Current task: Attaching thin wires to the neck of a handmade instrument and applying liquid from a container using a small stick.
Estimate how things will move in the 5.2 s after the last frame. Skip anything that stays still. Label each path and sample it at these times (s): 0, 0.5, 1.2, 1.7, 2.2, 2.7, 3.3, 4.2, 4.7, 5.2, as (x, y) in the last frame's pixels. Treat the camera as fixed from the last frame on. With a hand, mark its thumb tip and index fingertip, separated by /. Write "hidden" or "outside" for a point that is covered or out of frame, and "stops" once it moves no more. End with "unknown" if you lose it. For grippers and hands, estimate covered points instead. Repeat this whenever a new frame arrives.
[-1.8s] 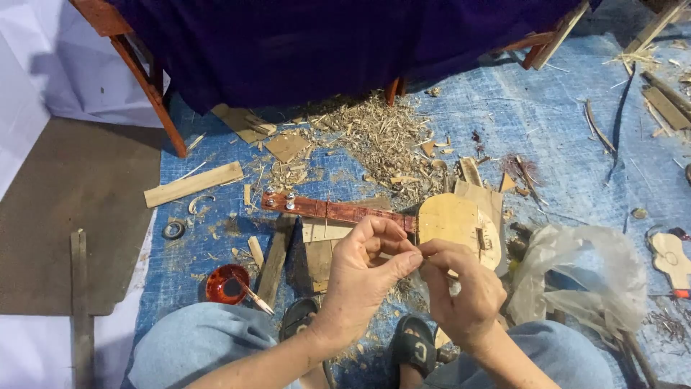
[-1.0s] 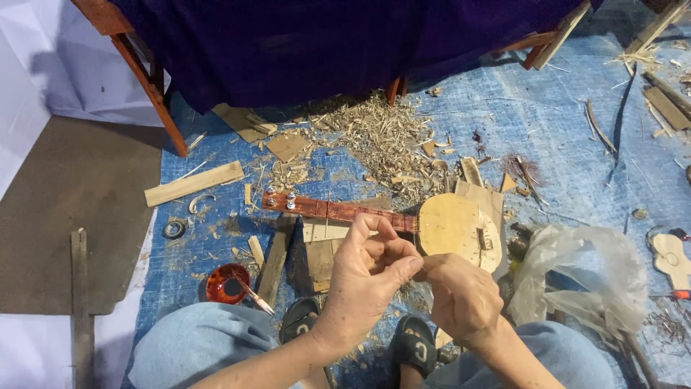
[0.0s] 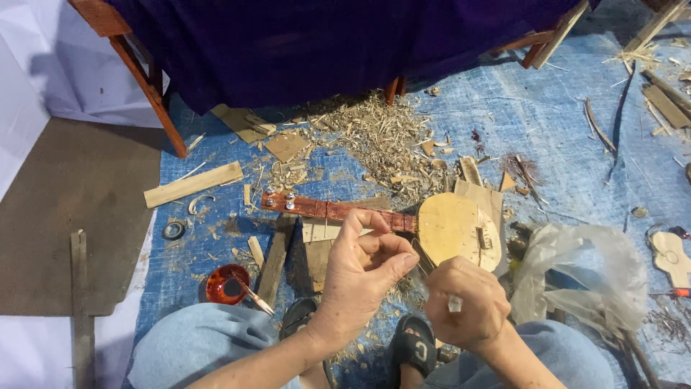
thin metal wire: (423, 268) (423, 268) (422, 263) (419, 260) (421, 261) (417, 266) (418, 264) (413, 261) (412, 260) (403, 267)
left hand: (410, 262)/(387, 232) (412, 263)/(388, 232) (409, 263)/(410, 236) (412, 264)/(415, 241) (413, 265)/(417, 242) (410, 266)/(415, 248) (410, 269)/(407, 257) (404, 263)/(404, 253) (398, 263)/(398, 259) (398, 268)/(399, 264)
right hand: (441, 287)/(433, 293) (435, 276)/(433, 280) (442, 260)/(455, 252) (422, 265)/(430, 264) (422, 276)/(433, 261) (426, 267)/(420, 284) (422, 268)/(430, 264) (420, 272)/(424, 266) (413, 279)/(413, 271) (403, 284)/(404, 273)

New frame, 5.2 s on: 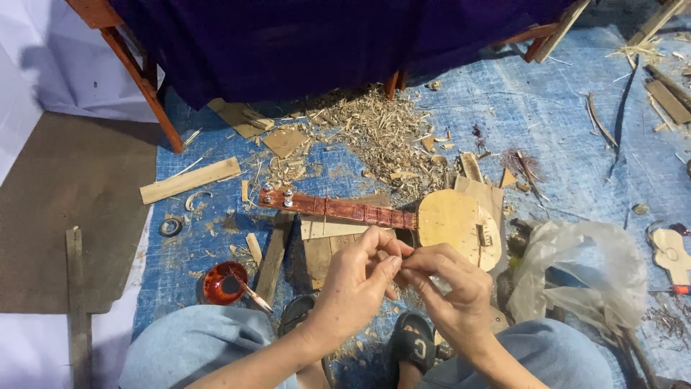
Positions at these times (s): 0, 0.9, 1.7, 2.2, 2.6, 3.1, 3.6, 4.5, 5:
thin metal wire: (403, 263) (394, 266) (412, 258) (405, 259) (406, 259) (411, 264) (412, 261) (398, 254) (419, 248)
left hand: (398, 264)/(399, 260) (384, 272)/(388, 272) (395, 278)/(414, 263) (398, 265)/(401, 257) (401, 264)/(401, 261) (404, 266)/(404, 263) (406, 272)/(414, 261) (387, 246)/(391, 240) (384, 251)/(388, 257)
right hand: (403, 279)/(404, 269) (404, 273)/(400, 267) (413, 267)/(414, 255) (409, 272)/(406, 262) (411, 268)/(406, 263) (418, 271)/(414, 269) (414, 269)/(411, 272) (408, 283)/(407, 286) (454, 253)/(451, 256)

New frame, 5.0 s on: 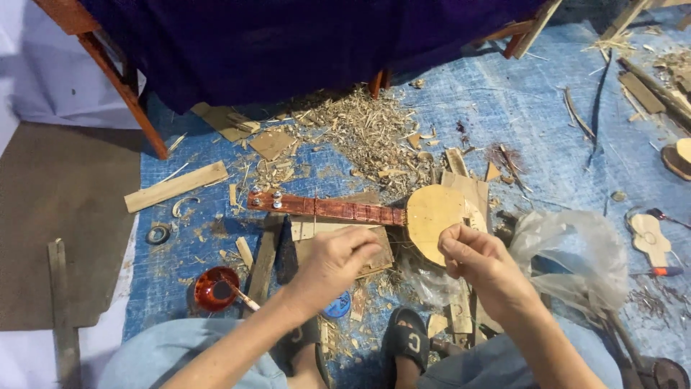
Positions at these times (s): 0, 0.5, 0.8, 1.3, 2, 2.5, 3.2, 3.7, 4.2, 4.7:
thin metal wire: (411, 242) (437, 254) (455, 250) (489, 248) (488, 226) (481, 224) (471, 226) (465, 232) stops
left hand: (378, 245)/(382, 251) (394, 243)/(394, 259) (405, 247)/(404, 258) (441, 256)/(446, 258) (462, 228)/(464, 232) (461, 224)/(461, 229) (450, 228)/(450, 234) (442, 233)/(445, 238) (434, 238)/(438, 244) (433, 238)/(437, 244)
right hand: (445, 246)/(442, 249) (482, 238)/(477, 238) (513, 239)/(515, 231) (542, 228)/(541, 225) (514, 227)/(515, 224) (505, 222)/(507, 221) (498, 225)/(501, 223) (494, 232)/(496, 230) (493, 229)/(500, 223) (496, 229)/(501, 220)

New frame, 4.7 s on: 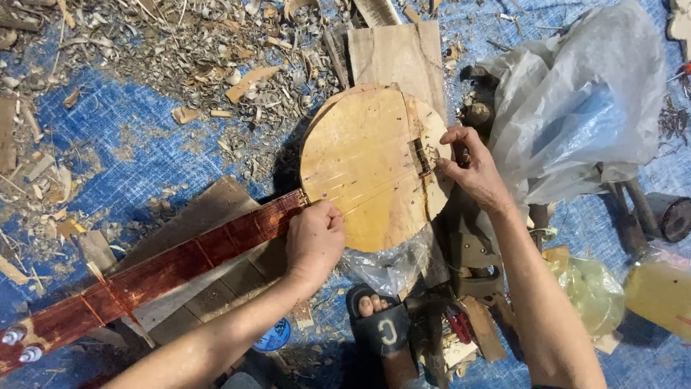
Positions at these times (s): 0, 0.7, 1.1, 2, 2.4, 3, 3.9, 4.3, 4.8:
handmade round-bodied wooden string instrument: (310, 200) (310, 200) (310, 200) (310, 200) (310, 200) (310, 200) (310, 200) (310, 200) (328, 194)
thin metal wire: (382, 191) (381, 192) (381, 193) (372, 197) (363, 202) (356, 203) (352, 204) (335, 221) (300, 248)
left hand: (338, 224)/(347, 225) (334, 226)/(342, 227) (334, 226)/(343, 228) (310, 232)/(317, 235) (285, 247)/(295, 249) (273, 255)/(283, 253) (288, 246)/(293, 242) (293, 248)/(301, 243) (244, 286)/(249, 281)
right hand: (434, 159)/(442, 139) (436, 163)/(439, 150) (436, 163)/(442, 152) (442, 152)/(441, 148) (444, 151)/(443, 146) (445, 150)/(445, 147) (444, 152)/(443, 145) (481, 171)/(483, 159) (445, 208)/(439, 225)

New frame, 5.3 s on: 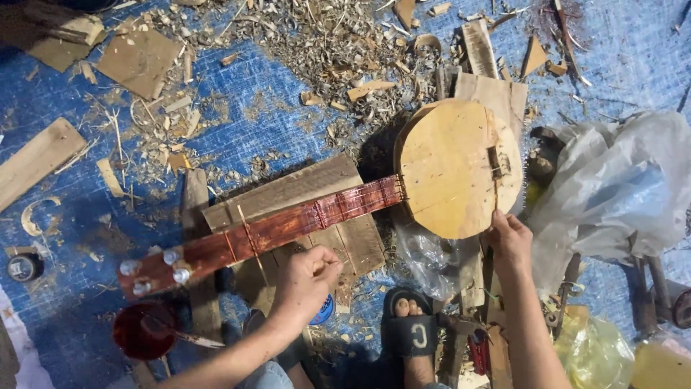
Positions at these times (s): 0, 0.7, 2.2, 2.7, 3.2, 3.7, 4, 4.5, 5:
thin metal wire: (383, 233) (388, 243) (404, 223) (407, 225) (409, 232) (397, 243) (398, 243) (396, 243) (406, 242)
left hand: (336, 269)/(339, 273) (341, 288)/(342, 292) (395, 208)/(398, 204) (406, 210)/(401, 212) (410, 231)/(399, 239) (395, 211)/(396, 210) (397, 203)/(400, 201) (397, 205)/(399, 204) (401, 237)/(396, 246)
right hand: (498, 213)/(494, 219) (429, 215)/(417, 215) (416, 230)/(404, 230) (411, 231)/(398, 233) (389, 255)/(385, 250) (386, 253)/(376, 266) (390, 255)/(378, 262) (390, 255)/(379, 263) (374, 268)/(374, 278)

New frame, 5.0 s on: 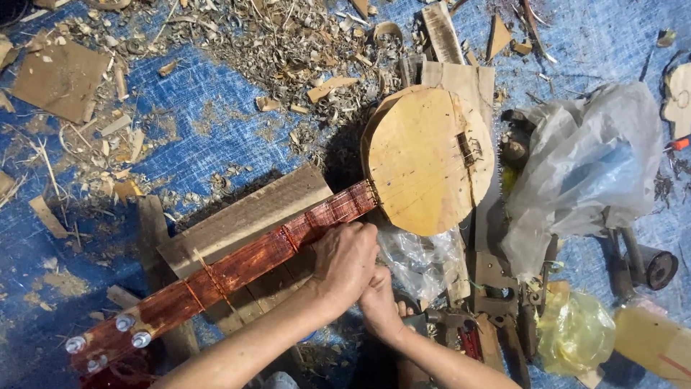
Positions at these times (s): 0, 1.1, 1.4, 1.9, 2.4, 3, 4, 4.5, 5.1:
thin metal wire: (376, 246) (355, 258) (361, 274) hidden hidden hidden hidden hidden hidden
left hand: (370, 241)/(366, 252) (335, 270)/(336, 285) (343, 288)/(340, 308) (356, 319)/(357, 326) (350, 214)/(353, 213) (351, 212)/(355, 209) (358, 207)/(355, 198) stops
right hand: (346, 277)/(346, 288) (382, 278)/(374, 273) (431, 229)/(428, 209) (445, 203)/(438, 199) (445, 201)/(432, 191) (446, 199)/(433, 190) (447, 200)/(435, 190) (446, 200)/(434, 191) (444, 202)/(430, 194)

